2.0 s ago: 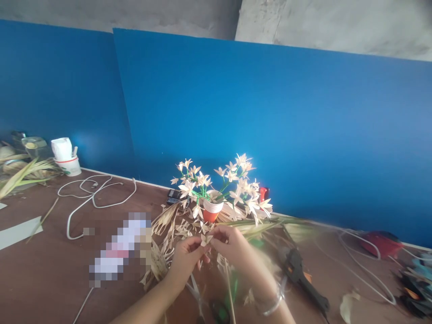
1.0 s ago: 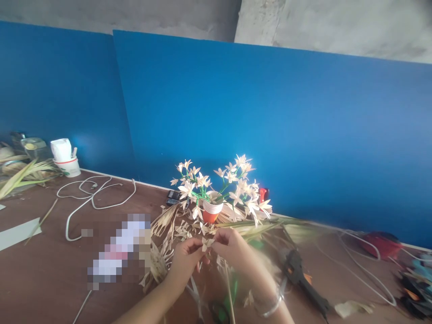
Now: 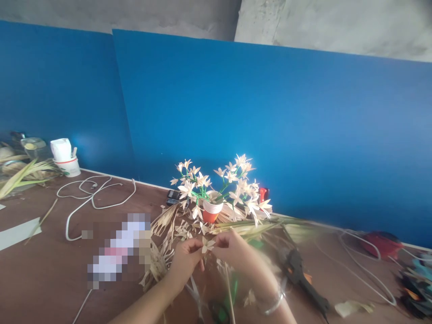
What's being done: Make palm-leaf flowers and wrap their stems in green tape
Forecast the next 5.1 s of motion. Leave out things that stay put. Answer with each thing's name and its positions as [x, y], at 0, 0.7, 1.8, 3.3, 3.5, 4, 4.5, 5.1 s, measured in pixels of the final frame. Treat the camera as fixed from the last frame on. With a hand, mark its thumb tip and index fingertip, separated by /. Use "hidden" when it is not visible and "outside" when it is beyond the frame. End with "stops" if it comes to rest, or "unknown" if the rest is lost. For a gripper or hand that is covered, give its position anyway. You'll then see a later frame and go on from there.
small pale palm-leaf flower: [207, 246] [210, 253] [204, 245] [208, 235] [207, 232] stops
black hot glue gun: [302, 279] [302, 279] [302, 279] [302, 279] [302, 279] [301, 280] [259, 269] [220, 263]
left hand: [211, 244]/[209, 253] [217, 254]/[212, 262] [205, 244]/[204, 253] [210, 242]/[208, 245] [208, 242]/[207, 248] [209, 246]/[208, 250] [208, 244]/[205, 249] [207, 243]/[204, 249]
right hand: [215, 252]/[217, 256] [215, 249]/[214, 251] [213, 249]/[212, 249] [216, 234]/[221, 246] [251, 240]/[252, 249] [308, 285]/[306, 280] [259, 266]/[258, 271] [225, 265]/[226, 269]

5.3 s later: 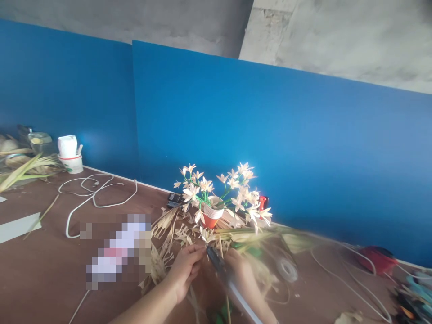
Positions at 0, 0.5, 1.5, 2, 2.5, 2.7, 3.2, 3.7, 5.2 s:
small pale palm-leaf flower: [207, 236] [207, 237] [206, 236] [206, 236] [211, 245] [204, 236] [219, 279] [206, 301] [207, 238]
black hot glue gun: [221, 268] [222, 269] [221, 269] [222, 269] [262, 275] [277, 277] [283, 277] [291, 284] [291, 284]
left hand: [209, 249]/[204, 255] [209, 250]/[205, 255] [209, 250]/[206, 254] [208, 248]/[206, 252] [209, 254]/[207, 260] [208, 247]/[207, 250] [222, 289]/[220, 292] [210, 303]/[209, 301] [208, 245]/[207, 251]

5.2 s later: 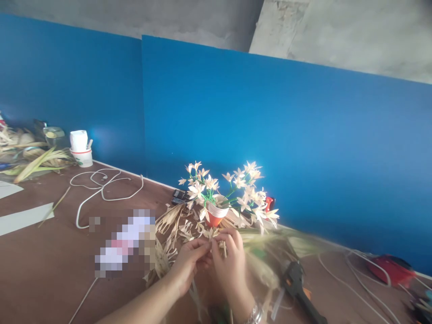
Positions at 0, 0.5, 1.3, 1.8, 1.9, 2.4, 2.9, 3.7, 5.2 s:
small pale palm-leaf flower: [211, 236] [212, 236] [212, 236] [214, 240] [214, 241] [214, 243] [214, 249] [213, 248] [218, 266]
left hand: [212, 243]/[210, 249] [212, 244]/[210, 249] [212, 245]/[211, 249] [214, 246]/[211, 251] [215, 247]/[212, 253] [215, 249]/[211, 244] [216, 252]/[213, 254] [215, 250]/[213, 253] [222, 269]/[216, 268]
right hand: [218, 241]/[215, 243] [219, 242]/[215, 243] [220, 242]/[217, 242] [221, 235]/[224, 251] [219, 239]/[223, 254] [218, 240]/[223, 253] [217, 245]/[223, 258] [219, 246]/[222, 257] [219, 253]/[221, 258]

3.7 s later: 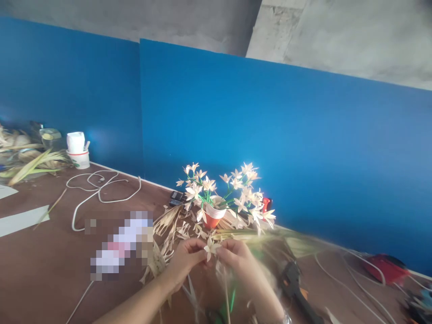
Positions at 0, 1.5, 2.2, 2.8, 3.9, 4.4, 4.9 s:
small pale palm-leaf flower: [211, 249] [215, 267] [210, 243] [208, 243] [208, 245] [208, 245] [212, 239]
left hand: [212, 251]/[210, 255] [218, 270]/[213, 270] [211, 248]/[209, 252] [207, 247]/[209, 249] [206, 249]/[208, 250] [205, 248]/[209, 247] [210, 252]/[213, 244]
right hand: [216, 247]/[219, 258] [216, 254]/[218, 259] [221, 236]/[223, 249] [209, 248]/[211, 262] [207, 249]/[209, 257] [213, 242]/[217, 257] [220, 241]/[223, 250]

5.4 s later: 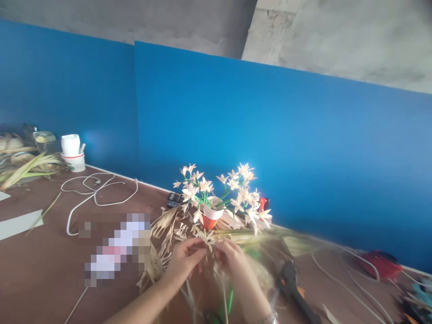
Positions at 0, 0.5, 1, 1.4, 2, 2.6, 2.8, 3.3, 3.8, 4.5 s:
small pale palm-leaf flower: [209, 240] [204, 247] [203, 245] [205, 246] [205, 251] [208, 261] [208, 261] [206, 253] [206, 257] [204, 250]
left hand: [208, 249]/[208, 244] [206, 251]/[210, 251] [203, 248]/[204, 249] [209, 251]/[207, 250] [208, 252]/[206, 255] [214, 259]/[210, 266] [213, 260]/[213, 259] [209, 254]/[212, 258] [212, 256]/[211, 266] [208, 252]/[208, 259]
right hand: [215, 244]/[219, 253] [209, 247]/[213, 257] [199, 257]/[205, 266] [205, 255]/[210, 262] [206, 259]/[210, 264] [211, 252]/[211, 255] [212, 252]/[212, 255] [213, 251]/[215, 260] [216, 255]/[212, 258] [207, 259]/[208, 264]

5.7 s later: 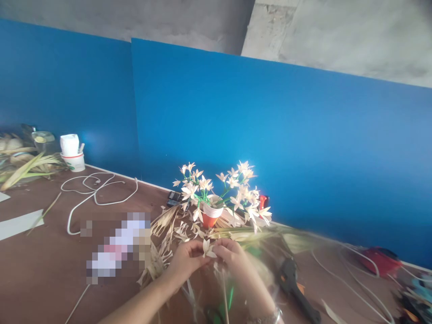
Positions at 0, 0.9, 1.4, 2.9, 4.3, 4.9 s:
small pale palm-leaf flower: [208, 250] [208, 252] [209, 251] [210, 274] [209, 259] [208, 255]
left hand: [216, 257]/[213, 253] [214, 256]/[215, 260] [212, 255]/[210, 258] [219, 287]/[214, 292] [215, 261]/[211, 268] [212, 256]/[209, 264]
right hand: [214, 248]/[215, 255] [215, 248]/[217, 255] [214, 247]/[216, 254] [211, 275]/[209, 275] [212, 249]/[218, 257] [212, 248]/[215, 256]

